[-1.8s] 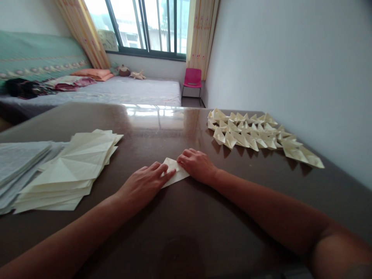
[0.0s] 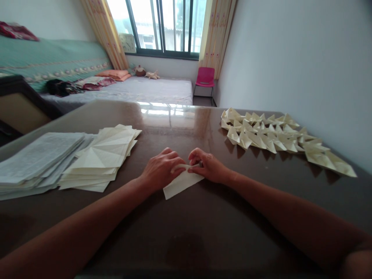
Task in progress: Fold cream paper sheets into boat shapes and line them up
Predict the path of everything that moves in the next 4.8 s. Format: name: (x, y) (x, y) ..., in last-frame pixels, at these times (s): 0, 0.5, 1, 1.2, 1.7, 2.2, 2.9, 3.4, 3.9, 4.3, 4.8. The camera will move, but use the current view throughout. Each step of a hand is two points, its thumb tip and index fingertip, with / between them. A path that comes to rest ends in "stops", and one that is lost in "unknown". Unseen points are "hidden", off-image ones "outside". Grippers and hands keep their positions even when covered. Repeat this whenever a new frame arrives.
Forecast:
folded cream paper sheet: (183, 181) (182, 164) (196, 146) (188, 159) (192, 160) (192, 160) (194, 159) (195, 159) (195, 159) (193, 160) (190, 166)
left hand: (184, 169)/(185, 165) (180, 154)/(177, 155) (183, 161)/(181, 149) (184, 165)/(186, 152) (185, 169)/(184, 171) (184, 161)/(187, 158) (184, 170)/(196, 166) (183, 172)/(192, 166) (178, 169)/(185, 166) (182, 169)/(182, 169) (186, 169)/(190, 161)
right hand: (190, 171)/(191, 161) (189, 162)/(190, 152) (199, 151)/(199, 151) (197, 163)/(195, 164) (202, 165)/(200, 168) (203, 159)/(202, 158) (204, 158)/(201, 158) (206, 171)/(204, 172) (211, 161)/(212, 164) (203, 167)/(201, 159) (199, 167)/(197, 164)

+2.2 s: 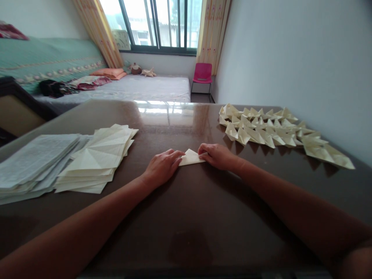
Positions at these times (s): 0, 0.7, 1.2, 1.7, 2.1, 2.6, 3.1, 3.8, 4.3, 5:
folded cream paper sheet: (191, 158) (192, 156) (193, 157) (193, 157) (191, 158) (189, 165) (188, 165) (192, 164) (191, 166) (189, 165)
left hand: (182, 159)/(185, 156) (183, 168)/(194, 164) (181, 170)/(190, 164) (176, 168)/(184, 164) (181, 168)/(180, 167) (184, 167)/(189, 159) (184, 167)/(191, 159) (186, 171)/(190, 168) (185, 170)/(191, 164) (185, 166)/(189, 157)
right hand: (202, 157)/(200, 155) (202, 155)/(199, 155) (205, 169)/(203, 170) (209, 158)/(211, 161) (201, 165)/(199, 157) (198, 165)/(195, 161) (196, 166)/(197, 165) (196, 164)/(198, 162) (205, 171)/(202, 169) (196, 162)/(198, 160)

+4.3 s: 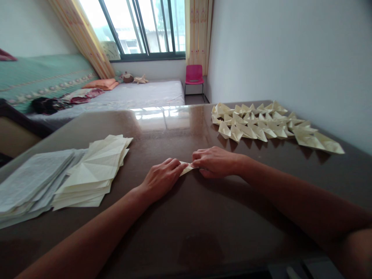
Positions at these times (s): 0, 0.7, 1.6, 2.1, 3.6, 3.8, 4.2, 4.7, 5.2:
folded cream paper sheet: (187, 168) (186, 167) (186, 168) (186, 168) (180, 186) (181, 186) (180, 188) (181, 154) (178, 139)
left hand: (182, 173)/(188, 166) (181, 169)/(185, 159) (182, 171)/(185, 162) (182, 171)/(186, 162) (185, 178)/(176, 172) (186, 180)/(175, 174) (183, 177)/(178, 174) (170, 152)/(167, 144) (166, 143)/(167, 141)
right hand: (201, 172)/(198, 171) (192, 164)/(194, 162) (196, 170)/(196, 172) (196, 169)/(197, 170) (190, 170)/(187, 166) (190, 171)/(187, 167) (189, 173)/(188, 170) (192, 152)/(196, 158) (189, 138)/(194, 145)

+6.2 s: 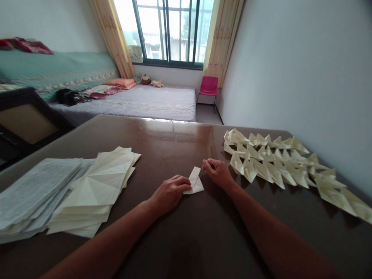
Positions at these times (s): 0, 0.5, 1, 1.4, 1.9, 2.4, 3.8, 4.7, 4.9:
folded cream paper sheet: (194, 183) (193, 183) (194, 182) (194, 183) (194, 183) (194, 184) (190, 175) (191, 179) (192, 177)
left hand: (182, 189)/(193, 192) (186, 186)/(190, 184) (191, 180)/(188, 182) (192, 180)/(188, 181) (192, 180)/(189, 182) (193, 185)/(197, 179) (187, 181)/(191, 175) (187, 182)/(192, 175) (187, 183)/(191, 178)
right hand: (203, 162)/(203, 171) (198, 169)/(197, 169) (202, 162)/(200, 167) (201, 174)/(198, 174) (199, 175)/(196, 176) (203, 176)/(198, 177) (198, 175)/(196, 174) (197, 174)/(201, 177) (200, 172)/(203, 175)

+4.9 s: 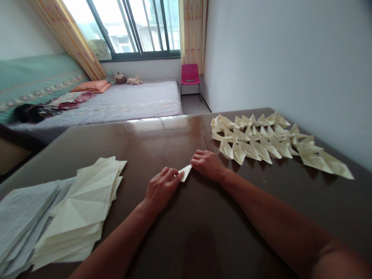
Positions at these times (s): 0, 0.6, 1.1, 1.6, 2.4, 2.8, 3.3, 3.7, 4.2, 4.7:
folded cream paper sheet: (185, 173) (186, 174) (186, 176) (173, 168) (179, 175) (180, 176) stops
left hand: (180, 180)/(184, 174) (177, 183)/(180, 181) (176, 182)/(179, 181) (173, 168)/(172, 171) (180, 171)/(178, 176) (180, 176)/(179, 175) (175, 179)/(175, 177) (171, 181)/(175, 180) (176, 181)/(180, 173) (177, 183)/(184, 172)
right hand: (192, 166)/(196, 168) (196, 162)/(195, 164) (191, 167)/(193, 166) (184, 178)/(183, 181) (178, 177)/(182, 167) (184, 180)/(175, 166) (188, 174)/(181, 166) (192, 174)/(186, 176) (193, 176)/(188, 178) (187, 178)/(188, 177)

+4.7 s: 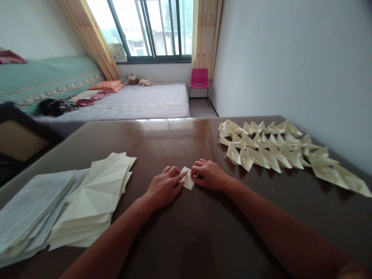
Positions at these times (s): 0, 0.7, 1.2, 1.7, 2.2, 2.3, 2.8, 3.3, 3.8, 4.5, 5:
left hand: (184, 183)/(190, 173) (181, 187)/(184, 187) (177, 180)/(177, 181) (182, 185)/(186, 181) (181, 180)/(183, 179) (181, 178)/(182, 178) (181, 173)/(181, 171) (181, 181)/(188, 175) (177, 181)/(180, 181) (181, 175)/(182, 175) (182, 174)/(180, 174)
right hand: (193, 178)/(194, 178) (197, 182)/(189, 183) (196, 181)/(189, 183) (197, 181)/(188, 176) (192, 178)/(191, 178) (192, 176)/(191, 178) (191, 171)/(191, 169) (193, 176)/(188, 174) (197, 174)/(197, 174) (187, 175)/(189, 168) (187, 174)/(188, 173)

